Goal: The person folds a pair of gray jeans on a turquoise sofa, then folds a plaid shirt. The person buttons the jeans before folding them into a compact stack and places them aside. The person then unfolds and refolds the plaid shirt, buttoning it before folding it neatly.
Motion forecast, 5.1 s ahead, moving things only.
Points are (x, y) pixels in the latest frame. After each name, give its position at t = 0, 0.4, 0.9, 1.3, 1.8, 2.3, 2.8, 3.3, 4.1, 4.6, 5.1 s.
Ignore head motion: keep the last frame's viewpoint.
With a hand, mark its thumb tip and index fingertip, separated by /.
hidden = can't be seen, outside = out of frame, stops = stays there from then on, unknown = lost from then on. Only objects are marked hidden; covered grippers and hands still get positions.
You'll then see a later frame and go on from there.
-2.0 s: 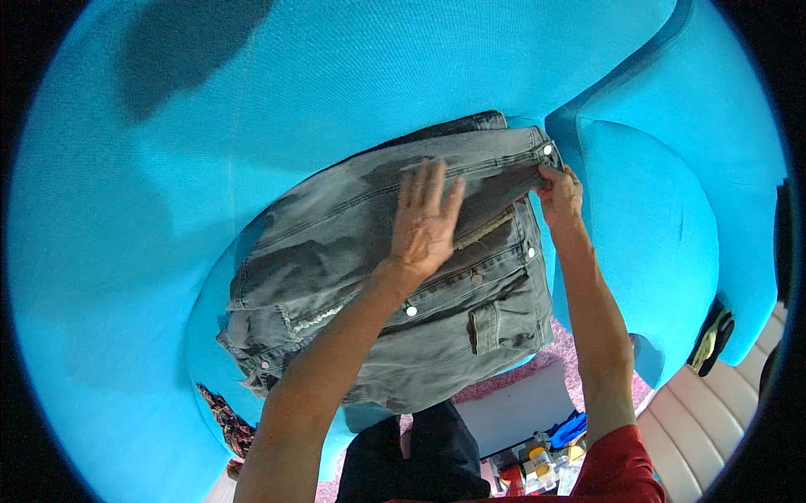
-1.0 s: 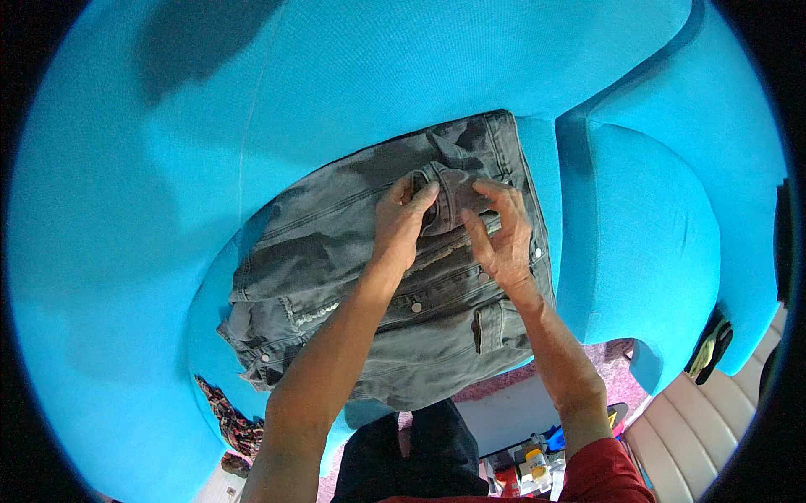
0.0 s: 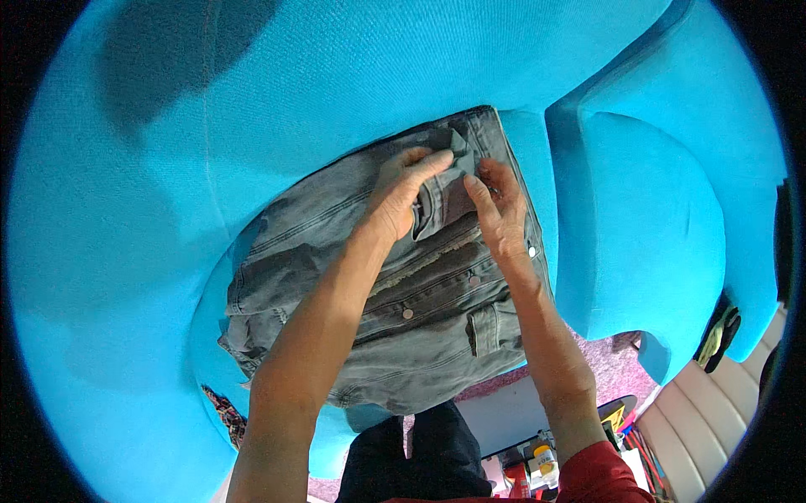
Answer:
gray denim jacket: (397, 268) (396, 267) (400, 266) (399, 265) (368, 275) (363, 292) (353, 303) (368, 292) (364, 299) (373, 338) (378, 336)
left hand: (443, 171)/(441, 149) (441, 176)/(443, 141) (445, 160)/(451, 140) (437, 152)/(421, 135) (432, 225)/(436, 193) (295, 263)/(269, 242) (287, 291)/(259, 275) (285, 229)/(260, 214) (282, 252)/(267, 241) (330, 337)/(329, 332) (353, 353)/(357, 336)
right hand: (472, 179)/(482, 167) (470, 186)/(482, 170) (465, 181)/(481, 166) (466, 174)/(478, 157) (448, 191)/(449, 166) (468, 177)/(463, 153) (475, 156)/(474, 128) (472, 141)/(494, 99) (480, 151)/(471, 127) (528, 263)/(518, 250) (517, 274)/(502, 258)

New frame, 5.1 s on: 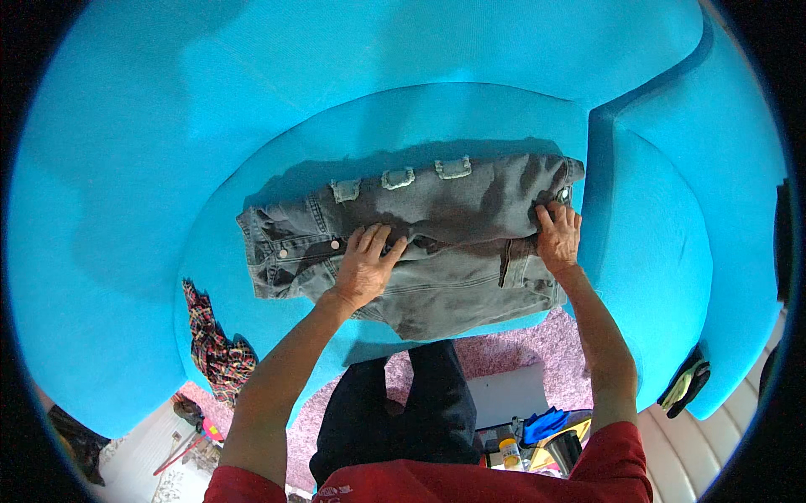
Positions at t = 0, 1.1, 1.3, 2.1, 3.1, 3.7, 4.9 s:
left hand: (386, 258)/(401, 237) (406, 318)/(410, 305) (403, 314)/(408, 303) (390, 290)/(387, 265) (402, 278)/(385, 264) (359, 228)/(357, 236) (404, 269)/(396, 253)
right hand: (548, 225)/(542, 205) (537, 301)/(527, 284) (539, 297)/(532, 280) (558, 247)/(555, 240) (564, 205)/(575, 202) (564, 184)/(565, 179) (569, 238)/(590, 222)

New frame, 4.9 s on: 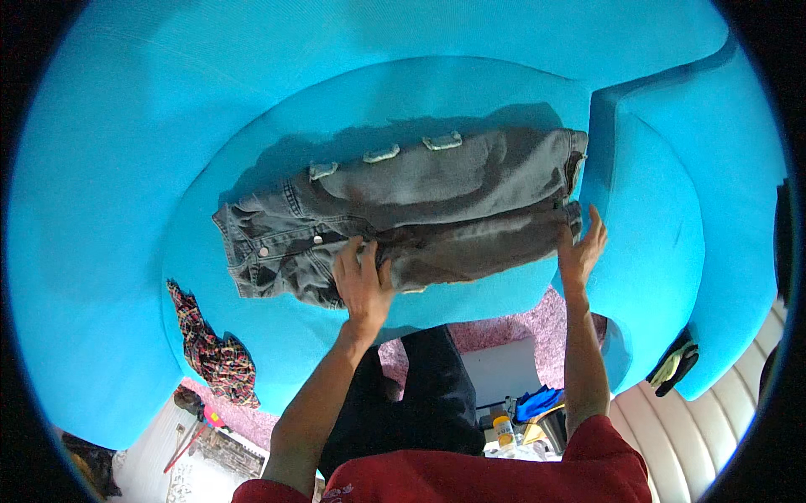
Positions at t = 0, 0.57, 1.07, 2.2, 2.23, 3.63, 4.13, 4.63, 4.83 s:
gray denim jacket: (401, 219) (397, 219) (391, 225) (373, 226) (371, 224) (364, 222) (378, 221) (400, 221) (407, 215)
left hand: (391, 262)/(381, 247) (432, 263)/(435, 235) (411, 270)/(405, 243) (369, 287)/(350, 254) (371, 286)/(350, 254) (238, 199)/(238, 196) (371, 250)/(355, 219) (458, 275)/(463, 251) (528, 278)/(536, 247)
right hand: (567, 225)/(589, 209) (508, 222)/(531, 200) (493, 231)/(510, 204) (494, 205)/(496, 183) (493, 204)/(496, 182) (493, 205)/(496, 182) (490, 208)/(493, 186) (527, 227)/(544, 202) (569, 243)/(581, 232)

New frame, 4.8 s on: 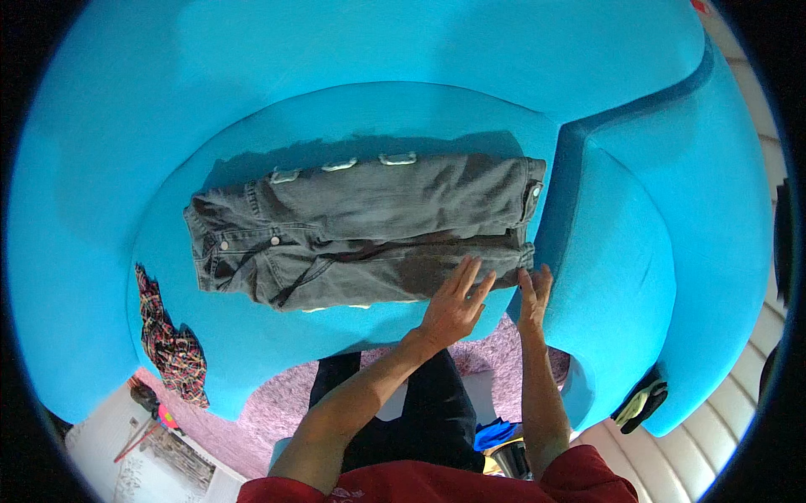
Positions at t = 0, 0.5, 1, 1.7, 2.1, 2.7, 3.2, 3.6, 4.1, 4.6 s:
gray denim jacket: (365, 231) (373, 231) (369, 235) (318, 243) (303, 237) (292, 242) (306, 236) (305, 235) (303, 236) (296, 238)
left hand: (478, 303)/(487, 272) (485, 291)/(496, 261) (485, 271)/(492, 254) (420, 307)/(403, 289) (376, 302)/(370, 289) (351, 303)/(335, 286) (357, 290)/(346, 279) (354, 289)/(348, 278) (357, 294)/(340, 288) (373, 254)/(358, 228)
right hand: (524, 272)/(538, 263) (523, 241)/(530, 226) (522, 202)/(519, 203) (401, 224)/(425, 179) (316, 238)/(342, 204) (339, 199)/(357, 169) (358, 191)/(364, 151) (360, 190)/(371, 150) (366, 185)/(376, 145) (358, 197)/(359, 165)

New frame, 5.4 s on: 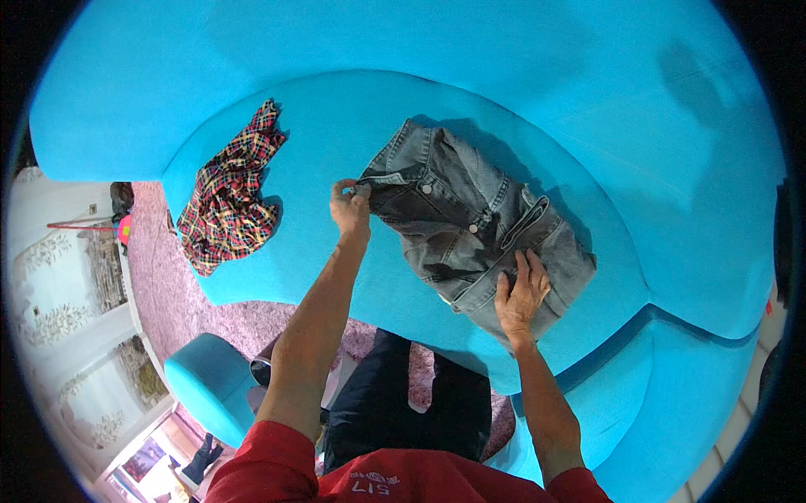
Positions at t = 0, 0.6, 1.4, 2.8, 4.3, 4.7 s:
gray denim jacket: (476, 233) (470, 225) (461, 218) (502, 249) (522, 273) (518, 275)
left hand: (366, 188)/(356, 183) (359, 206)/(356, 200) (359, 186)/(360, 189) (466, 254)/(466, 240) (511, 307)/(514, 275) (516, 307)/(519, 274)
right hand: (505, 275)/(520, 254) (427, 243)/(434, 227) (402, 178)/(412, 167) (506, 236)/(509, 221) (552, 274)/(559, 255) (556, 274)/(567, 250)

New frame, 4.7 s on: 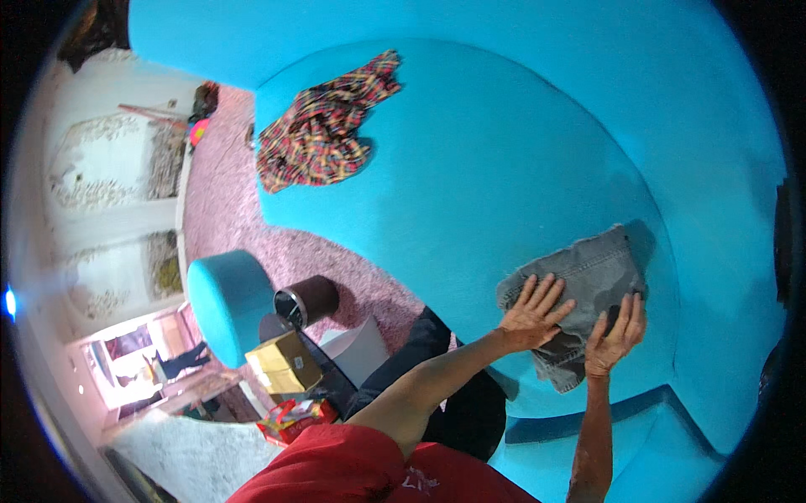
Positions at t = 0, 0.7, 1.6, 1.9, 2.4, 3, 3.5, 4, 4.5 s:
gray denim jacket: (576, 299) (575, 298) (576, 297) (580, 298) (579, 304) (580, 311) (583, 303) (577, 300) (555, 347)
left hand: (557, 332)/(575, 299) (566, 335)/(579, 301) (561, 375)/(583, 332) (559, 361)/(576, 327) (519, 332)/(524, 306) (509, 341)/(513, 317) (550, 309)/(557, 273) (527, 304)/(508, 277) (502, 359)/(492, 336)
right hand: (609, 313)/(626, 294) (593, 320)/(609, 298) (581, 340)/(595, 320) (568, 349)/(582, 329) (566, 378)/(582, 364) (557, 404)/(567, 393) (614, 318)/(638, 305) (575, 348)/(583, 339) (562, 386)/(561, 368)

